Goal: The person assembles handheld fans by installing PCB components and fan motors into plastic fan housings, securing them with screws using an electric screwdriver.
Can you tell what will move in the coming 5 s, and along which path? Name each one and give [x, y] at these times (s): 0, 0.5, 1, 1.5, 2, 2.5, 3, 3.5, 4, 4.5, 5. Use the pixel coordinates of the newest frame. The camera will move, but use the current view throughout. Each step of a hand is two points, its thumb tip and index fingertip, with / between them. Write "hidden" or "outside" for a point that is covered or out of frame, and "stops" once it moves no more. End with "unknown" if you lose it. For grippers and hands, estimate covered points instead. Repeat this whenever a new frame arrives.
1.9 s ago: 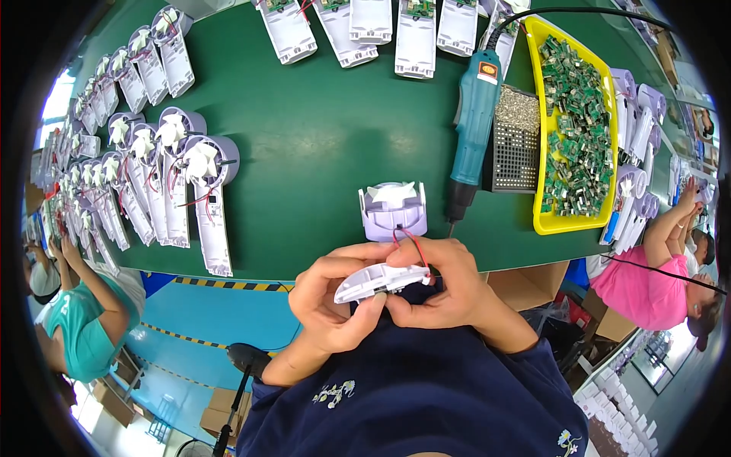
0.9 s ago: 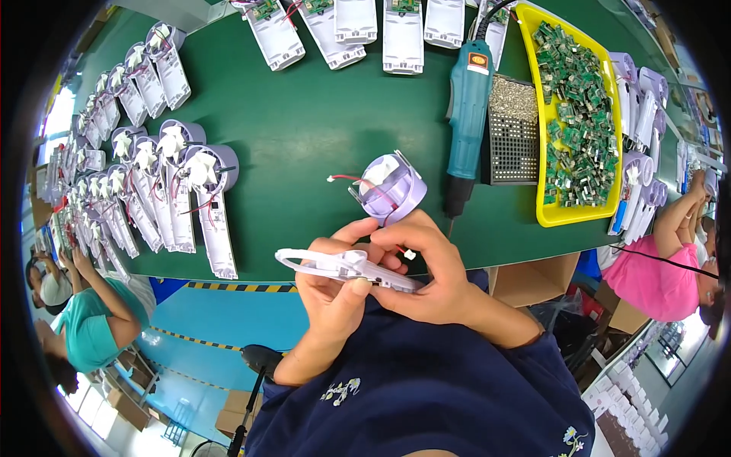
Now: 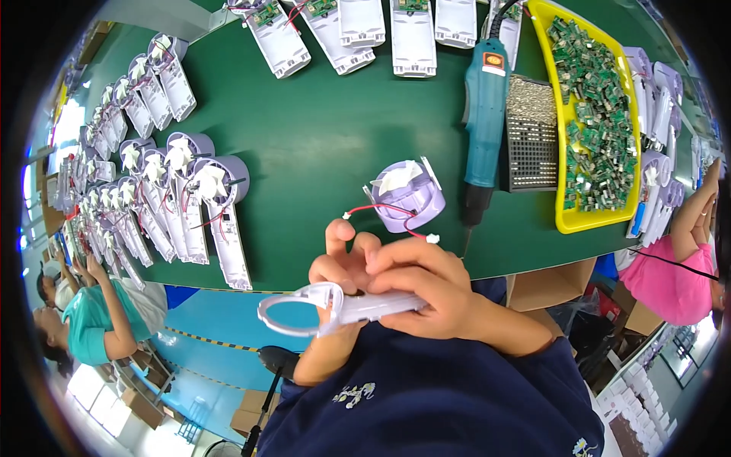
white fan handle housing with ring and circuit board: [348, 308] [334, 347] [329, 365] [322, 369] [321, 375] [321, 374] [323, 374] [318, 338] [318, 339] [335, 322] [377, 298]
left hand: [343, 309]/[350, 297] [328, 363]/[335, 330] [330, 363]/[336, 346] [335, 352]/[325, 361] [330, 352]/[322, 362] [332, 352]/[320, 363] [330, 358]/[330, 355] [313, 321]/[314, 328] [326, 315]/[320, 320] [339, 322]/[346, 314] [383, 328]/[383, 272]
right hand: [377, 307]/[374, 283] [365, 340]/[375, 308] [369, 333]/[371, 318] [366, 328]/[369, 317] [364, 329]/[367, 322] [368, 330]/[372, 326] [365, 333]/[363, 324] [360, 331]/[364, 300] [357, 329]/[361, 302] [370, 323]/[372, 298] [400, 304]/[405, 281]

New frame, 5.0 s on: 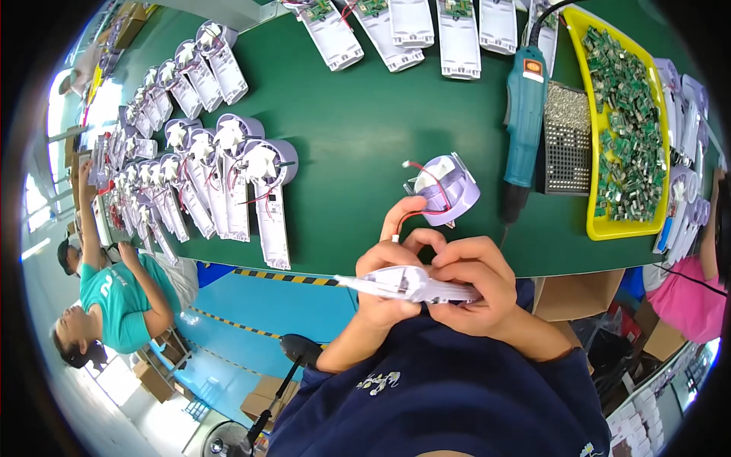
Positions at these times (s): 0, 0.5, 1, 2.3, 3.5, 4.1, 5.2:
white fan handle housing with ring and circuit board: [409, 287] [510, 232] [519, 223] [517, 226] [489, 298] [482, 290] [466, 272]
purple fan motor head with white blades: [443, 190] [443, 190] [444, 188] [425, 184] [453, 239] [463, 228] [454, 227]
left hand: [412, 315]/[417, 263] [418, 245]/[396, 173] [434, 215]/[430, 183] [388, 192]/[381, 187] [454, 289]/[461, 280] [446, 291]/[454, 268] [448, 267]/[453, 262]
right hand: [429, 295]/[437, 272] [502, 254]/[508, 231] [508, 247]/[513, 222] [511, 247]/[517, 223] [492, 315]/[492, 293] [481, 308]/[483, 289] [465, 289]/[463, 271]

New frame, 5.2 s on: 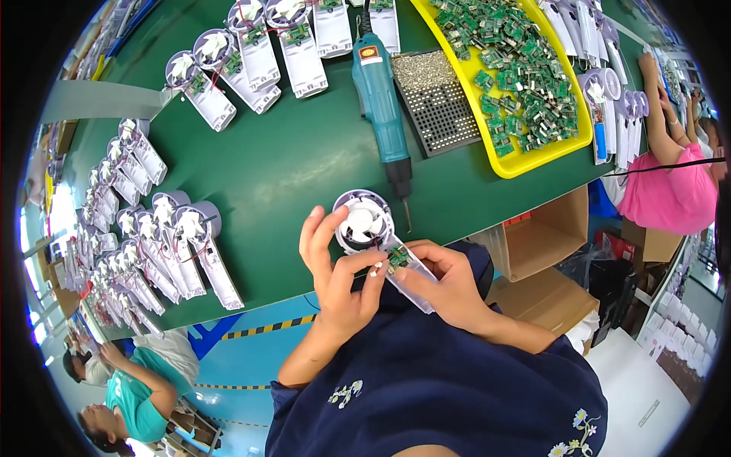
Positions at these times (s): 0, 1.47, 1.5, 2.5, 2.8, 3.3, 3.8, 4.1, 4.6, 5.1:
white fan handle housing with ring and circuit board: [394, 257] [406, 250] [406, 249] [401, 253] [396, 248] [386, 237] [378, 236] [373, 235] [358, 230] [359, 232]
purple fan motor head with white blades: [363, 221] [381, 219] [381, 219] [381, 222] [373, 216] [359, 201] [351, 200] [350, 197] [337, 188] [339, 193]
left hand: [373, 258]/[372, 252] [379, 239]/[352, 190] [379, 239]/[353, 190] [362, 251]/[359, 194] [377, 264]/[374, 213] [368, 242]/[371, 228] [368, 243]/[364, 229] [364, 252]/[358, 229] [357, 243]/[353, 210] [360, 245]/[354, 216]
right hand: [400, 273]/[395, 257] [414, 267]/[411, 257] [414, 266]/[411, 256] [411, 269]/[408, 257] [408, 263]/[405, 252] [386, 246]/[383, 242] [388, 239]/[374, 237] [382, 240]/[367, 242] [368, 232]/[365, 239] [385, 109]/[413, 60]

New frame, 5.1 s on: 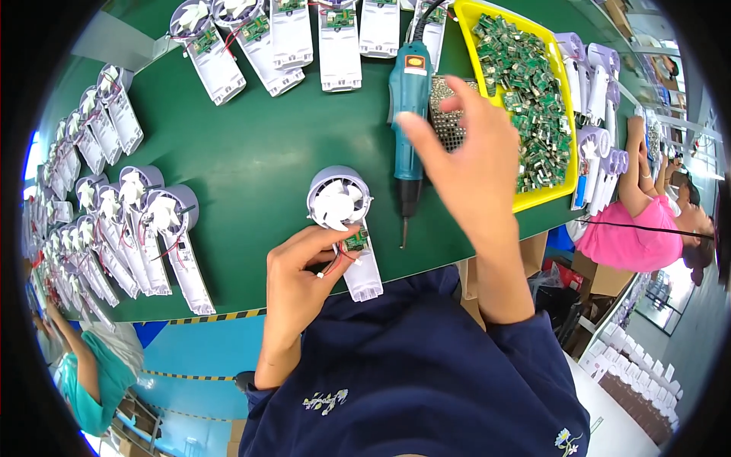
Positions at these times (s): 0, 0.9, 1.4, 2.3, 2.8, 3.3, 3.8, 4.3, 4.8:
white fan handle housing with ring and circuit board: [354, 243] [374, 220] [375, 214] [373, 218] [372, 218] [372, 220] [373, 219] stops
purple fan motor head with white blades: [339, 198] [356, 163] [356, 164] [364, 163] stops
teal electric screwdriver: [409, 120] [582, 177] [560, 227] [544, 223] [541, 215] [538, 199] [519, 207] [542, 261] [506, 301]
left hand: [352, 255]/[353, 226] [367, 229]/[372, 196] [375, 222]/[372, 196] [373, 209]/[372, 197] [372, 208]/[370, 196] [372, 210]/[372, 197] [374, 208]/[372, 195] [377, 225]/[374, 195] [373, 221]/[375, 190]
right hand: [415, 125]/[458, 85] [634, 217]/[618, 108] [612, 309]/[639, 181] [606, 301]/[623, 160] [608, 287]/[607, 131] [617, 280]/[627, 109] [613, 321]/[623, 125] [581, 361]/[661, 215] [519, 395]/[619, 275]

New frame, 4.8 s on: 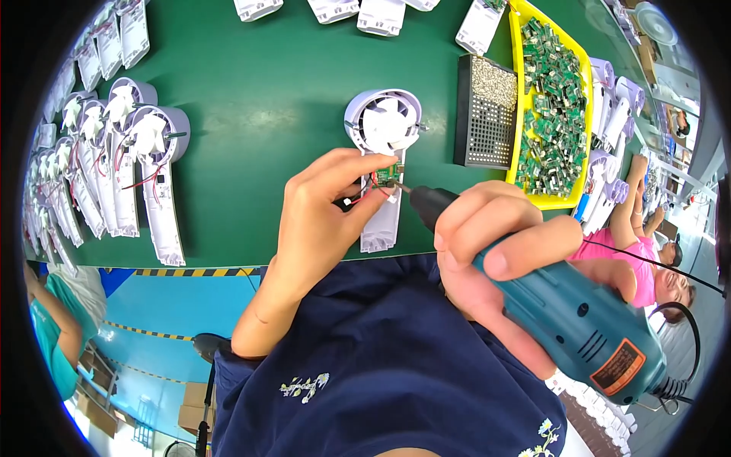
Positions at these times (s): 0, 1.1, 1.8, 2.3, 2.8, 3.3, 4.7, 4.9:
purple fan motor head with white blades: [384, 121] [385, 123] [387, 121] [386, 132] [371, 131] stops
teal electric screwdriver: [543, 291] [526, 305] [557, 274] [459, 176] [443, 167] [449, 169] [443, 161] [441, 160]
left hand: [380, 190]/[391, 155] [383, 191]/[397, 157] [389, 190]/[396, 157] [380, 199]/[390, 166] [371, 199]/[378, 166] [376, 198]/[384, 163] [367, 192]/[376, 161] [369, 191]/[376, 163]
right hand: [531, 395]/[658, 276] [511, 410]/[648, 314] [566, 373]/[663, 233] [410, 198]/[422, 152] [399, 198]/[400, 157] [404, 193]/[405, 161] [390, 185]/[399, 163] [391, 186]/[397, 168]

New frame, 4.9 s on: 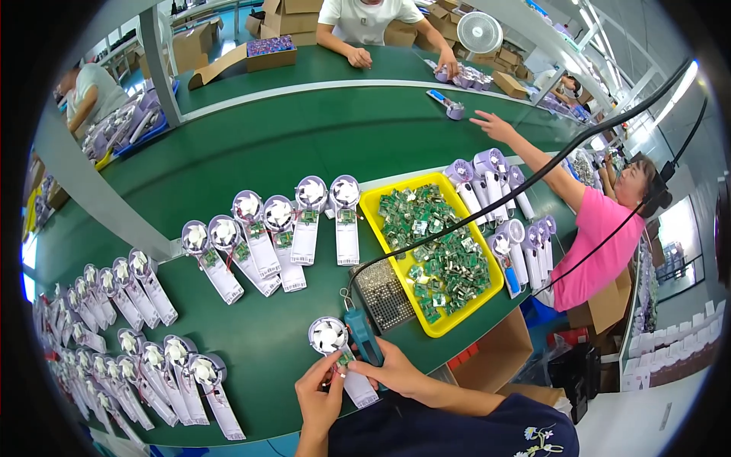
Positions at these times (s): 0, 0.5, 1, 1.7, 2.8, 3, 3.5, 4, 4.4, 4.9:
white fan handle housing with ring and circuit board: [348, 366] [348, 361] [322, 361] [306, 351] [293, 353] [275, 326] [231, 119] [239, 122] [236, 118] [232, 112]
purple fan motor head with white blades: [328, 335] [327, 331] [304, 333] [287, 321] [274, 320] [253, 281] [221, 98] hidden hidden hidden
teal electric screwdriver: [364, 338] [444, 273] [404, 257] [414, 267] [414, 267] hidden hidden hidden hidden hidden
pair of purple and white fan assemblies: [327, 218] [327, 218] [327, 218] [327, 211] [323, 188] [315, 143] [312, 62] hidden hidden hidden
small white square part: hidden hidden hidden hidden hidden [288, 97] [288, 97] [288, 97] [288, 97] [305, 97]
left hand: [342, 371]/[337, 354] [342, 367]/[336, 349] [315, 362]/[314, 349] [297, 352]/[295, 339] [284, 351]/[283, 339] [264, 322]/[264, 305] [226, 113]/[230, 110] [230, 100]/[230, 98] [239, 108]/[222, 94] [311, 113]/[310, 111]
right hand: [351, 364]/[353, 350] [427, 297]/[437, 278] [384, 266]/[402, 231] [313, 246]/[330, 204] [336, 213]/[317, 187] [326, 167]/[312, 141] [311, 83]/[308, 64] [307, 91]/[305, 76] [312, 94]/[310, 80] [313, 89]/[311, 79]

